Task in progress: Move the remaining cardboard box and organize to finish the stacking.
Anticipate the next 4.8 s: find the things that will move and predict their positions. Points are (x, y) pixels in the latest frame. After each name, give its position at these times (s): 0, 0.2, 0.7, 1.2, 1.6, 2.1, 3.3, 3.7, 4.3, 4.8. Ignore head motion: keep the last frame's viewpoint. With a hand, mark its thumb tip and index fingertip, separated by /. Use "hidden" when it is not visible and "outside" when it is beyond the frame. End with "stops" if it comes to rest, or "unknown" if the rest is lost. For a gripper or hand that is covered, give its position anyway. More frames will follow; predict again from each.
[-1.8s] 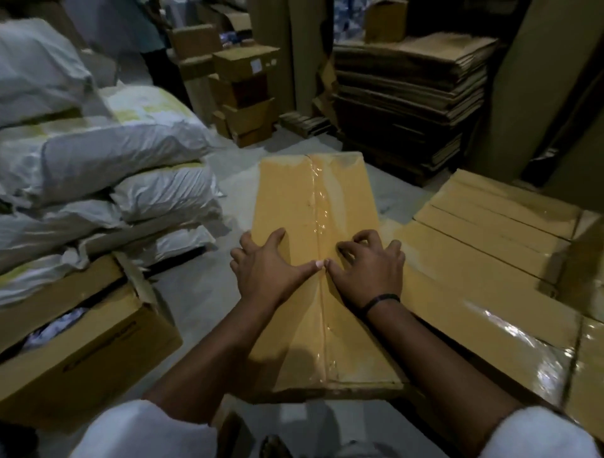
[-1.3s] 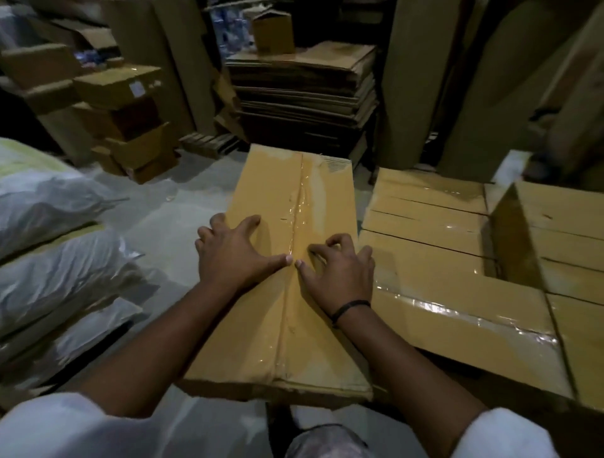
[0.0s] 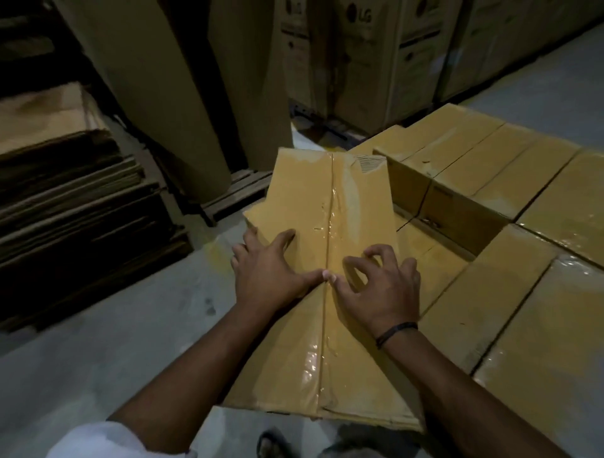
taped brown cardboard box: (326, 279) (332, 266) (389, 249) (398, 264) (406, 272) (403, 279) (404, 267) (413, 264) stops
left hand: (327, 269)/(289, 226) (320, 252)/(296, 209) (371, 226)/(362, 183) (385, 236)/(385, 205) (382, 244)/(389, 219) (355, 264)/(380, 243) (325, 296)/(358, 264) (334, 295)/(360, 266) (333, 291)/(360, 267) (332, 276)/(359, 267)
right hand: (334, 274)/(349, 261) (326, 258)/(345, 247) (379, 233)/(398, 231) (401, 244)/(411, 245) (399, 253)/(417, 251) (386, 276)/(407, 269) (355, 323)/(390, 304) (366, 322)/(400, 305) (366, 318)/(401, 304) (373, 327)/(398, 311)

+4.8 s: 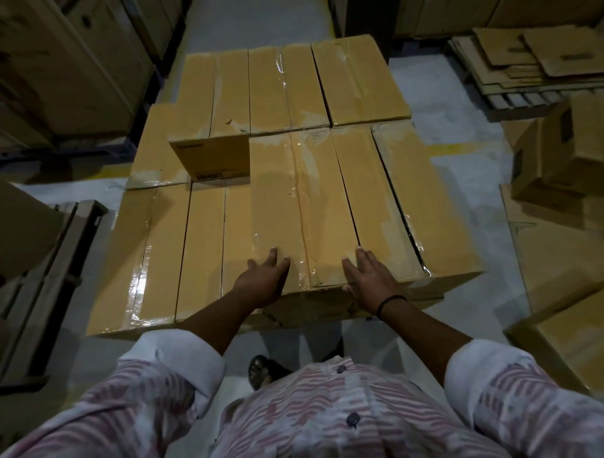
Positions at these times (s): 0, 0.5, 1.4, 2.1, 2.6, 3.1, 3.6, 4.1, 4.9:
taped brown cardboard box: (568, 342) (568, 342) (568, 342) (568, 342) (568, 342) (568, 342) (568, 342) outside outside
left hand: (276, 288)/(287, 256) (275, 285)/(286, 253) (277, 285)/(287, 254) (399, 293)/(395, 264) (590, 355)/(569, 326) outside outside outside/(602, 309) outside
right hand: (346, 287)/(347, 257) (345, 283)/(345, 254) (369, 285)/(350, 255) (406, 301)/(408, 285) outside outside outside outside outside

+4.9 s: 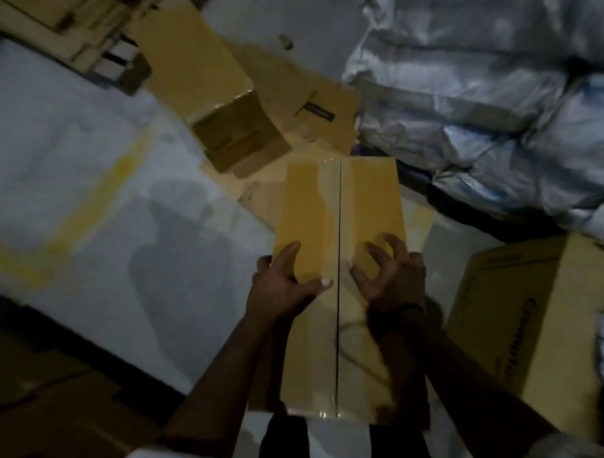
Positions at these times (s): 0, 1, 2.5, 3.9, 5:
taped brown cardboard box: (340, 283) hidden hidden outside outside

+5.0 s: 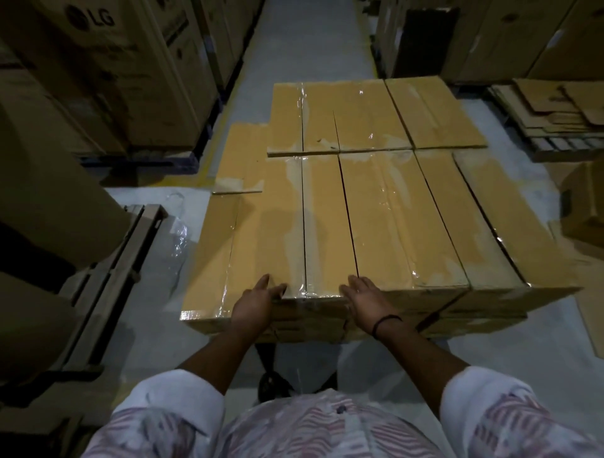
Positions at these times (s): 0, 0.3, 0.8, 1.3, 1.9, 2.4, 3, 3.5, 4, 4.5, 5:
taped brown cardboard box: (305, 227) (305, 227) (306, 221) (305, 222) (305, 221) (304, 221) (304, 220) (302, 218) (298, 214) stops
left hand: (257, 307)/(286, 282) (255, 304)/(283, 284) (256, 293)/(278, 281) (259, 292)/(276, 288) (264, 293)/(279, 286) (264, 292)/(279, 284) (265, 290)/(279, 286) (305, 277)/(307, 269) (362, 289)/(365, 286) (487, 311)/(471, 308) outside
right hand: (352, 302)/(343, 283) (359, 299)/(344, 283) (359, 291)/(347, 276) (360, 292)/(348, 279) (358, 288)/(347, 276) (358, 285)/(347, 273) (355, 285)/(345, 273) (352, 287)/(357, 275) (406, 309)/(425, 303) (550, 334)/(558, 335) outside

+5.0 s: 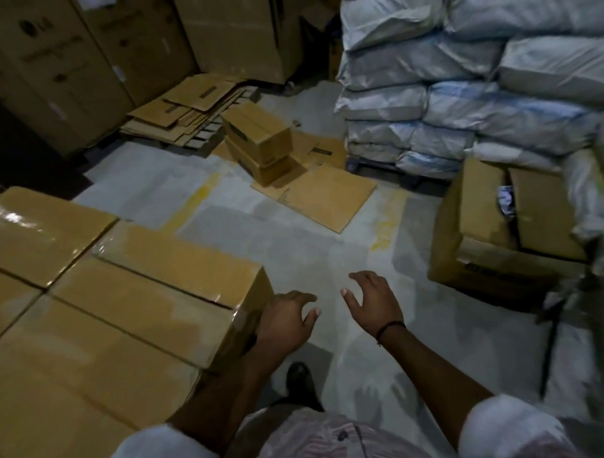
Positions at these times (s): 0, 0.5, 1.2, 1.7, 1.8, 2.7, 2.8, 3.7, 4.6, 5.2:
taped brown cardboard box: (257, 130) (257, 130) (257, 130) (257, 130) (257, 130) (255, 128) (256, 130) (237, 107) (267, 125) (249, 213)
left hand: (319, 307)/(315, 295) (306, 212)/(302, 210) (280, 148)/(276, 151) (281, 100)/(276, 105) (277, 99)/(273, 104) (249, 122)/(239, 121) (250, 123)/(239, 123) (230, 82)/(219, 94) (275, 81)/(275, 95) (252, 161)/(255, 186)
right hand: (345, 289)/(350, 278) (334, 206)/(340, 202) (292, 139)/(294, 137) (289, 93)/(289, 93) (287, 92)/(288, 92) (256, 110)/(261, 111) (257, 116)/(261, 113) (230, 80)/(224, 83) (268, 86)/(250, 91) (241, 166)/(219, 175)

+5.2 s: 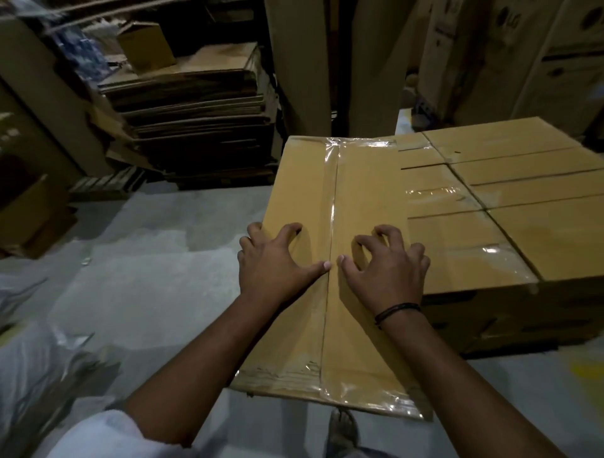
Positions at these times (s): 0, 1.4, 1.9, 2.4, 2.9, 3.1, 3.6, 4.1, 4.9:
taped brown cardboard box: (330, 264) (291, 116) (314, 89) (339, 84) (358, 89) (371, 95) (423, 104) (439, 118) (444, 115)
left hand: (330, 259)/(297, 222) (285, 102)/(281, 92) (310, 73)/(307, 68) (334, 65)/(338, 64) (355, 68)/(363, 72) (369, 73)/(376, 77) (418, 80)/(423, 91) (433, 95)/(446, 98) (433, 100)/(441, 104)
right hand: (344, 256)/(359, 240) (294, 106)/(302, 105) (319, 80)/(324, 80) (342, 76)/(349, 78) (362, 82)/(368, 85) (375, 89)/(382, 92) (424, 100)/(430, 106) (438, 114)/(448, 117) (414, 101)/(417, 109)

